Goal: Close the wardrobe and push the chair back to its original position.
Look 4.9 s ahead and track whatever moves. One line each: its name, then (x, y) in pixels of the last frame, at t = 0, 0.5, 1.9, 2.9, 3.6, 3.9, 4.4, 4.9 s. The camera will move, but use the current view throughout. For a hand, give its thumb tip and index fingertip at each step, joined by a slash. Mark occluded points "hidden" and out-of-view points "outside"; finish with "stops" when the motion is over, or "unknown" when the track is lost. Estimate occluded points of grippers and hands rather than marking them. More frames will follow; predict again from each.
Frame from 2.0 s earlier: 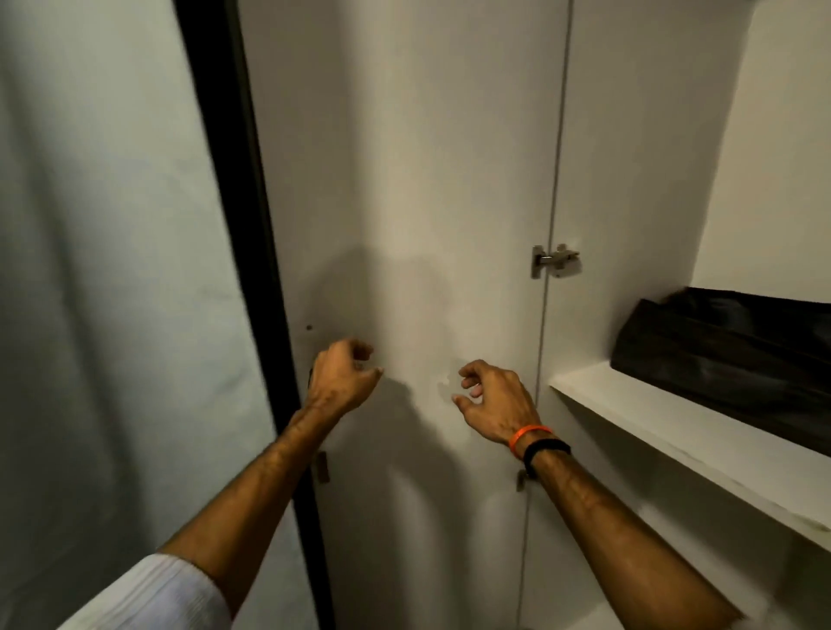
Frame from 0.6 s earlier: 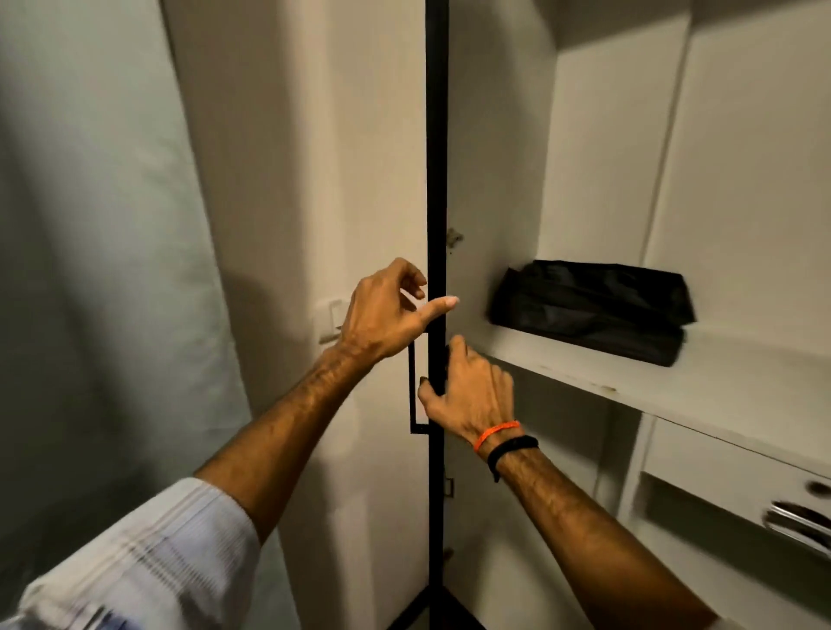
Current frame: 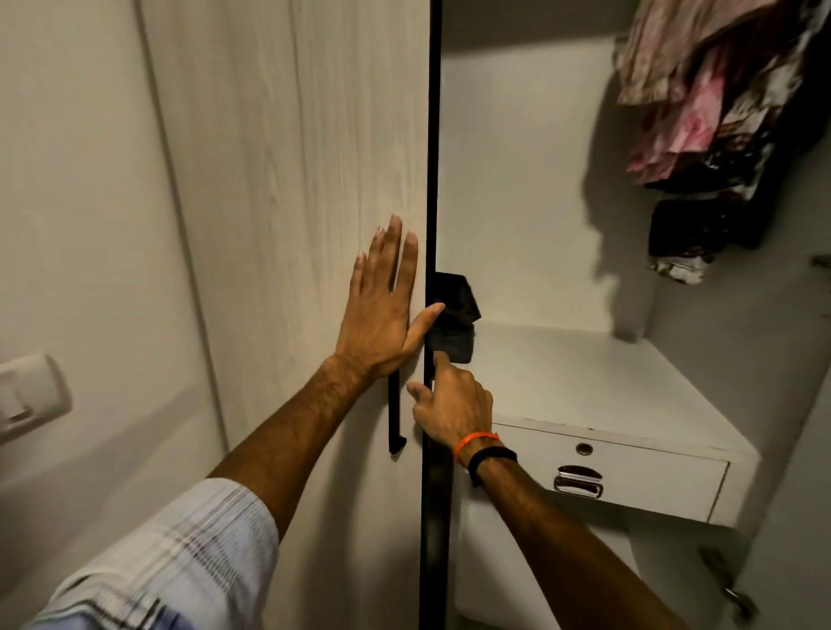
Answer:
plain wood-grain wardrobe door: (318, 305) (328, 280) hidden (302, 554) (283, 349) (310, 338) (323, 321) (329, 320)
wardrobe door with paper notice: (795, 552) (795, 552) (795, 552) outside (632, 406) (623, 378) (627, 364) (593, 364)
left hand: (436, 300)/(404, 237) (470, 280)/(443, 230) unknown
right hand: (411, 378)/(432, 355) (443, 346)/(459, 330) unknown

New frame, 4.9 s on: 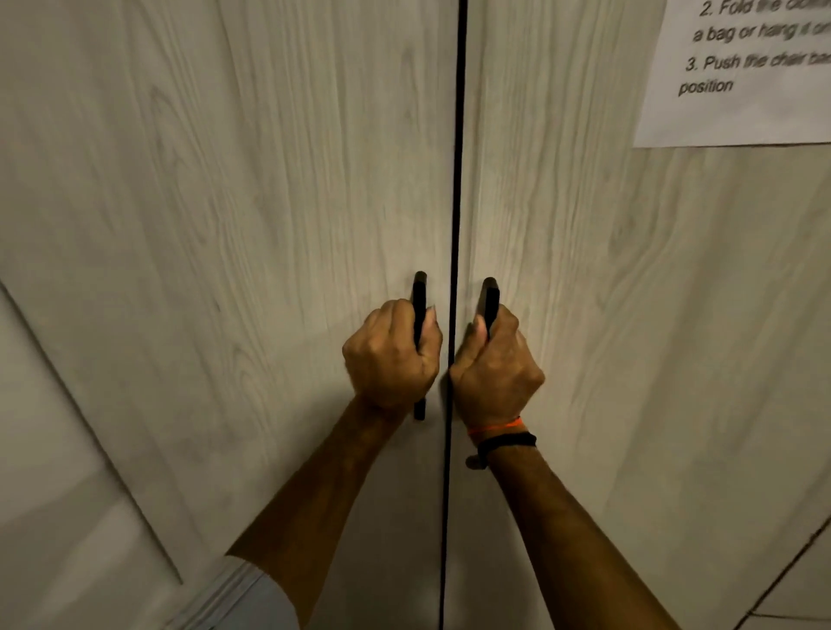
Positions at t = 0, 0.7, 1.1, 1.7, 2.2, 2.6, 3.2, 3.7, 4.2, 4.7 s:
plain wood-grain wardrobe door: (247, 318) (218, 334) (229, 344) (229, 344) hidden hidden hidden hidden hidden hidden
wardrobe door with paper notice: (643, 338) (695, 362) (707, 411) (707, 411) (707, 411) hidden hidden hidden hidden hidden
left hand: (418, 301)/(407, 325) (443, 373)/(416, 329) (471, 445)/(439, 388) outside unknown
right hand: (485, 309)/(490, 299) (471, 370)/(487, 337) (499, 463)/(524, 410) outside unknown

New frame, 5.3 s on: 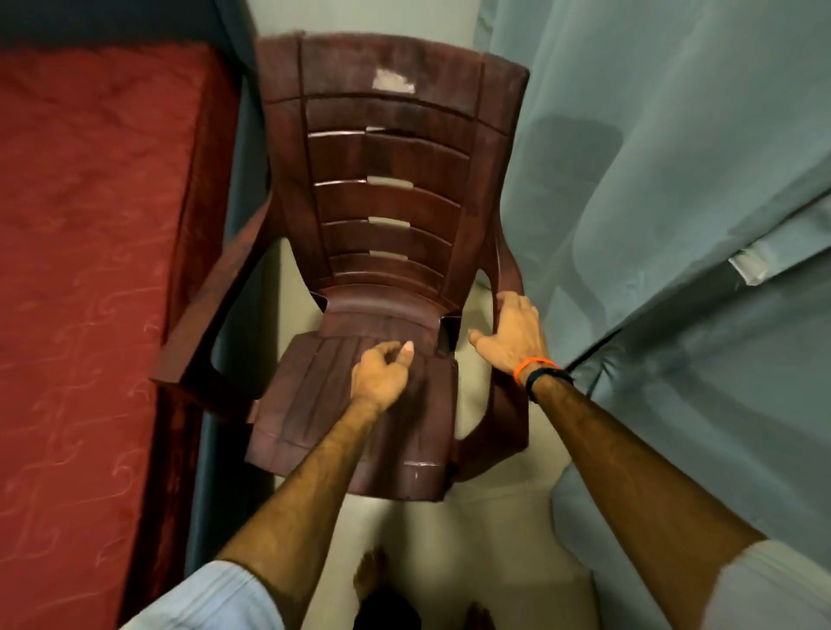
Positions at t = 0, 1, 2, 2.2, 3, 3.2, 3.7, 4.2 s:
maroon plastic armchair: (383, 286) (383, 265) (373, 198) (374, 168) (368, 89) (366, 77) (363, 69) (361, 67)
left hand: (411, 344)/(402, 348) (315, 188)/(267, 178) (299, 114)/(268, 113) (304, 81)/(273, 79) (308, 0)/outside outside outside outside
right hand: (470, 332)/(502, 297) (434, 197)/(494, 185) (422, 111)/(453, 91) (418, 78)/(448, 59) outside outside outside outside

